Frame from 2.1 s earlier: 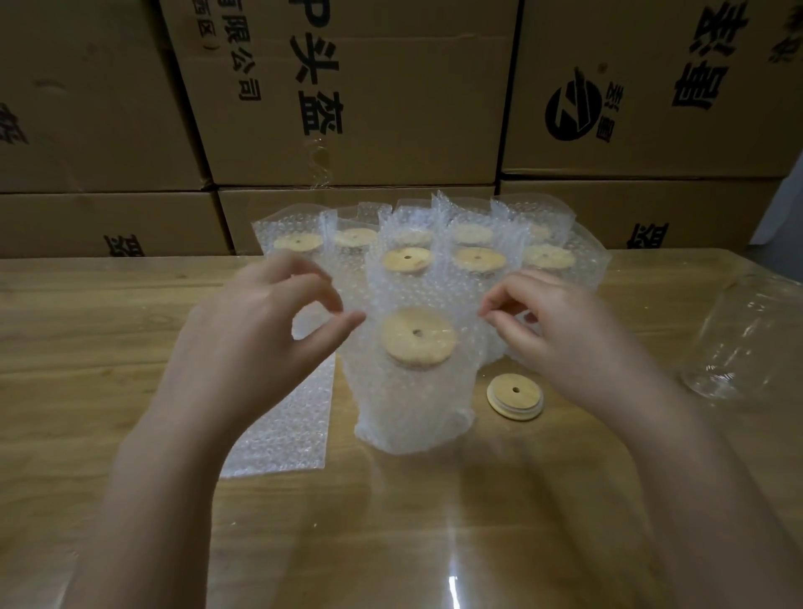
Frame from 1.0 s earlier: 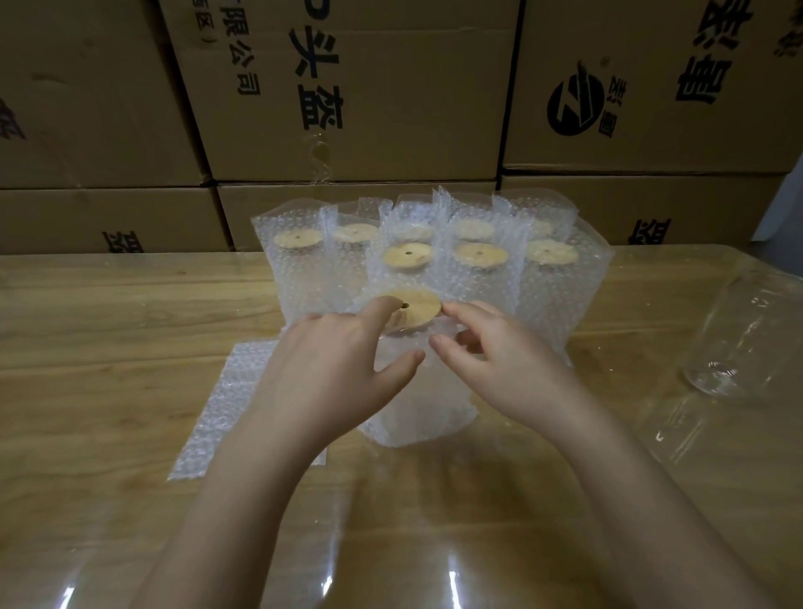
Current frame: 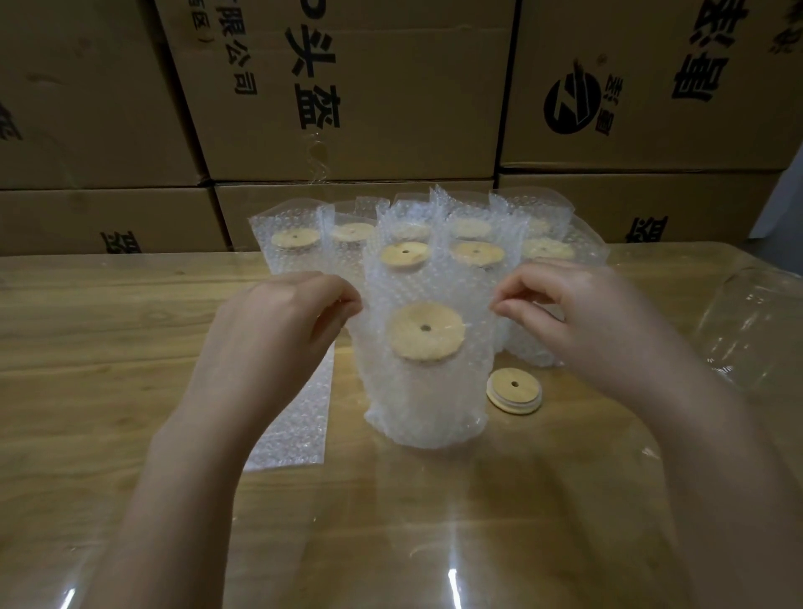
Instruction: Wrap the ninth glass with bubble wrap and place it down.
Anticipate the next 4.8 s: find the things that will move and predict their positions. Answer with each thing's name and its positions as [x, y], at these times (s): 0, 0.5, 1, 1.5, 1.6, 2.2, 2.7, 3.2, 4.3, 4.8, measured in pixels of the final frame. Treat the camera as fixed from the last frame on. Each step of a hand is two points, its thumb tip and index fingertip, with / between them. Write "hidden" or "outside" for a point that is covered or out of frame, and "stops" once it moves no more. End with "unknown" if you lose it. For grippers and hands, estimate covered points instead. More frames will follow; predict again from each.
bubble-wrapped glass with wooden lid: [425, 367] [423, 364] [427, 390] [432, 396] [430, 390] [289, 289] [349, 295] [348, 303] [345, 309] [350, 304]
left hand: [350, 304]/[352, 307] [345, 303]/[348, 298] [374, 339]/[342, 238] [458, 461]/[433, 367] [454, 447]/[415, 357] [335, 319]/[289, 296] [378, 311]/[320, 281] [380, 327]/[328, 282] [331, 373]/[304, 329] [356, 360]/[316, 313]
right hand: [497, 301]/[488, 310] [507, 289]/[498, 288] [502, 298]/[498, 277] [493, 294]/[498, 277] [499, 298]/[507, 281] [461, 410]/[453, 421] stops

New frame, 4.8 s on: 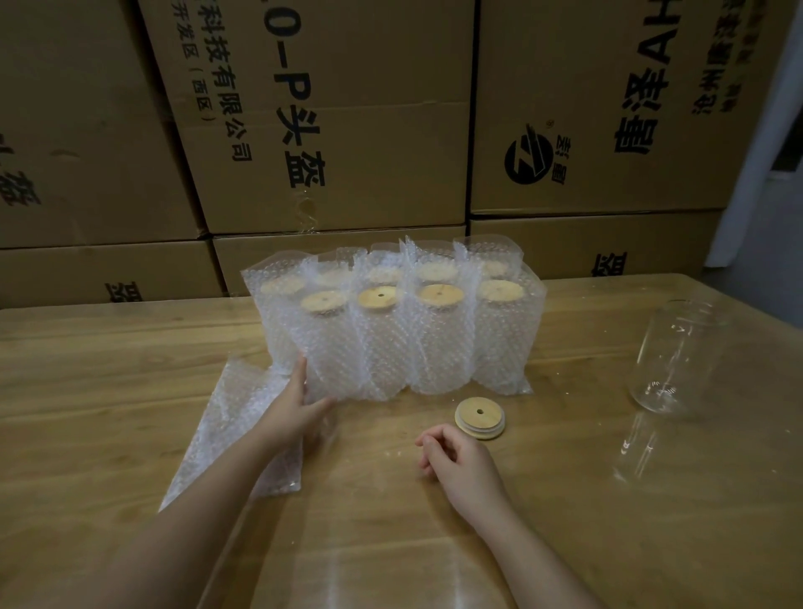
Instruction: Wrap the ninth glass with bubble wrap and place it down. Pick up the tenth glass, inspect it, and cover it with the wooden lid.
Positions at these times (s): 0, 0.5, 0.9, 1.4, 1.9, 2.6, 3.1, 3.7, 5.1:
clear drinking glass: [675, 359] [675, 359] [675, 359] [668, 357] [559, 335] [411, 426] [417, 442] [406, 430] [411, 427]
left hand: [337, 395]/[300, 353] [348, 428]/[352, 409] [364, 443]/[376, 451] [366, 443]/[378, 453] [377, 427]/[394, 437] [361, 407]/[353, 391] [380, 426]/[371, 397] [344, 408]/[360, 400] [371, 427]/[360, 392]
right hand: [425, 441]/[416, 449] [434, 435]/[424, 445] [433, 446]/[426, 456] [645, 347]/[672, 306] [584, 326]/[579, 313] [447, 436]/[461, 394] [467, 419]/[474, 375] [465, 427]/[461, 387] [455, 428]/[465, 389]

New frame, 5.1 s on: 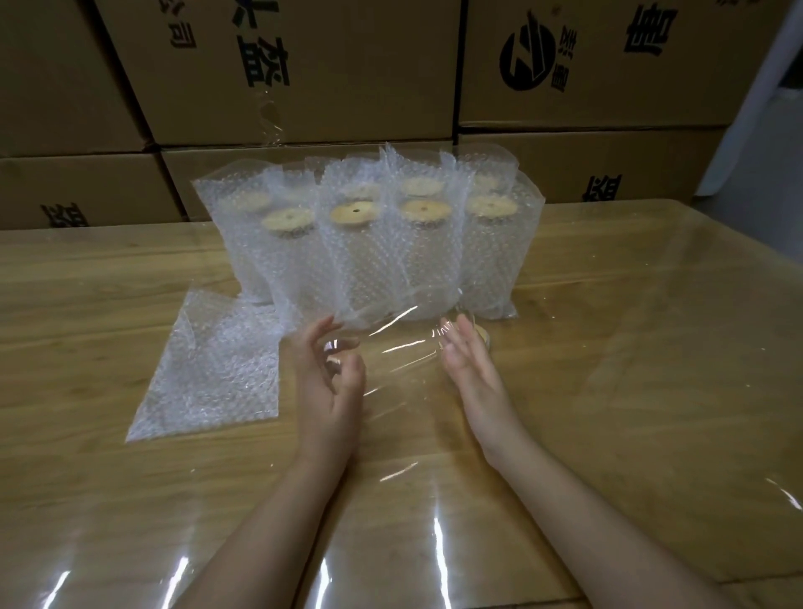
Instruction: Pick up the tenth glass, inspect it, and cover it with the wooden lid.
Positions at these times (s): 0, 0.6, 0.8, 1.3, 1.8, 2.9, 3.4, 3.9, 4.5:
clear drinking glass: [394, 349] [414, 371] [413, 371] [408, 379] [412, 374] [441, 371] [436, 359] [395, 373] [410, 388]
left hand: [350, 350]/[336, 312] [367, 359]/[362, 319] [362, 345]/[367, 325] [349, 340]/[381, 349] [372, 363]/[364, 323] [385, 358]/[415, 358] [415, 364]/[420, 316] [385, 334]/[371, 297] [424, 361]/[398, 313]
right hand: [441, 349]/[452, 311] [468, 323]/[445, 338] [455, 356]/[451, 325] [454, 370]/[448, 320] [488, 323]/[453, 335] [507, 323]/[514, 292] [452, 331]/[476, 301] [381, 390]/[411, 314] [437, 343]/[449, 284]

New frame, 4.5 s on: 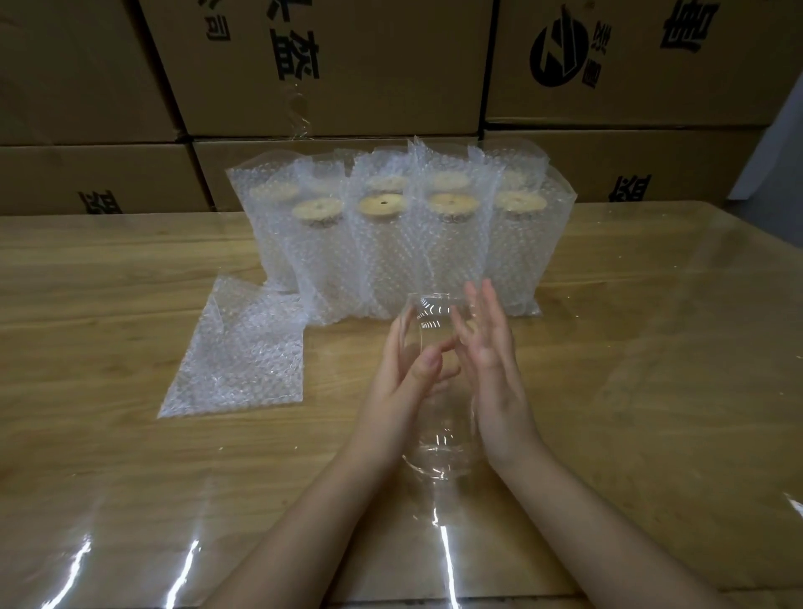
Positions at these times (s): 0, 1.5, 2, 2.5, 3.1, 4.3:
clear drinking glass: [437, 377] [405, 355] [405, 343] [460, 405] [438, 366] [414, 335]
left hand: [453, 349]/[425, 304] [421, 336]/[355, 284] [402, 322]/[381, 288] [463, 376]/[484, 358] [457, 365]/[410, 293] [446, 366]/[383, 293]
right hand: [466, 333]/[480, 275] [445, 344]/[409, 346] [411, 375]/[412, 321] [511, 313]/[470, 312] [485, 338]/[433, 328] [465, 363]/[481, 321]

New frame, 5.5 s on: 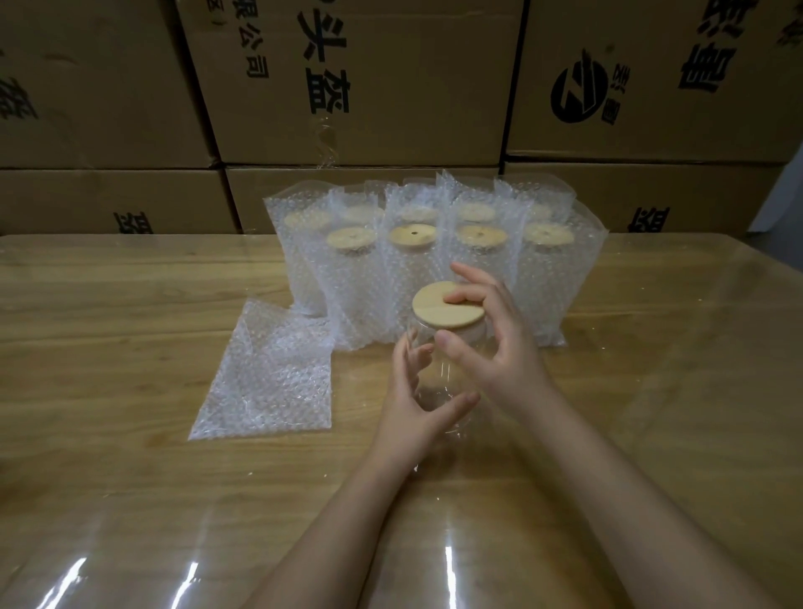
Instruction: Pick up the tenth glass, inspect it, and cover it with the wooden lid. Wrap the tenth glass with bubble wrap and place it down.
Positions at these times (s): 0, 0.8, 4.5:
clear drinking glass: [445, 362] [448, 382] [449, 360]
bubble wrap bag: [270, 373] [270, 373] [416, 411]
left hand: [481, 398]/[424, 326] [502, 296]/[489, 302] [307, 410]/[340, 350]
right hand: [438, 333]/[440, 299] [416, 378]/[445, 331] [486, 283]/[485, 250]

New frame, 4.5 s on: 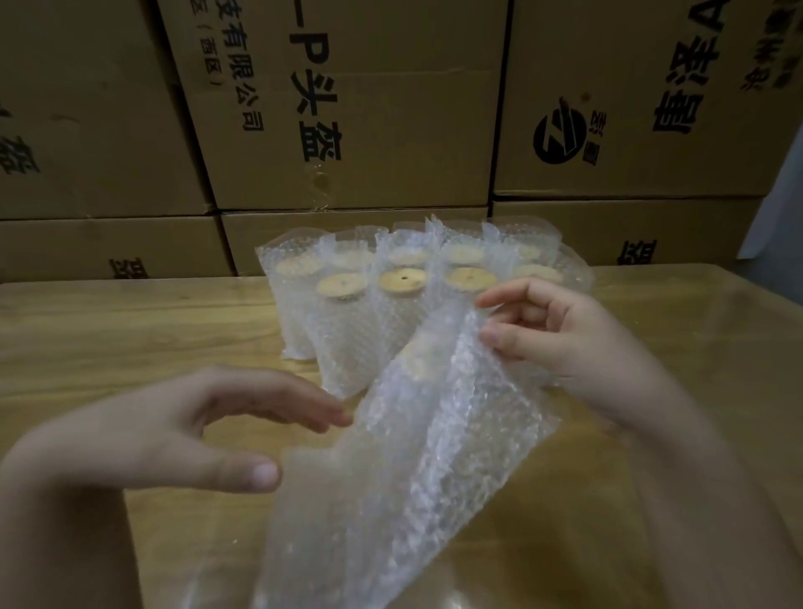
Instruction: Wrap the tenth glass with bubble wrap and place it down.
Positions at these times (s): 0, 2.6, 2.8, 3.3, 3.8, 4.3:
clear drinking glass: [429, 412] [429, 412] [429, 412] [445, 422] [521, 226] [487, 306]
round wooden lid: [427, 358] [427, 358] [427, 358] [453, 359] [636, 225] [588, 247]
bubble wrap bag: [408, 471] [362, 453] [362, 420] [362, 413] [389, 418] [385, 426]
left hand: [286, 488]/[326, 410] [381, 308]/[361, 313] [348, 315]/[334, 322] [345, 335]/[345, 329] [400, 336]/[401, 293] [377, 325]/[379, 288]
right hand: [474, 337]/[471, 304] [430, 338]/[394, 323] [461, 328]/[445, 330] [418, 409]/[454, 360] [616, 207]/[622, 211] [539, 269]/[585, 232]

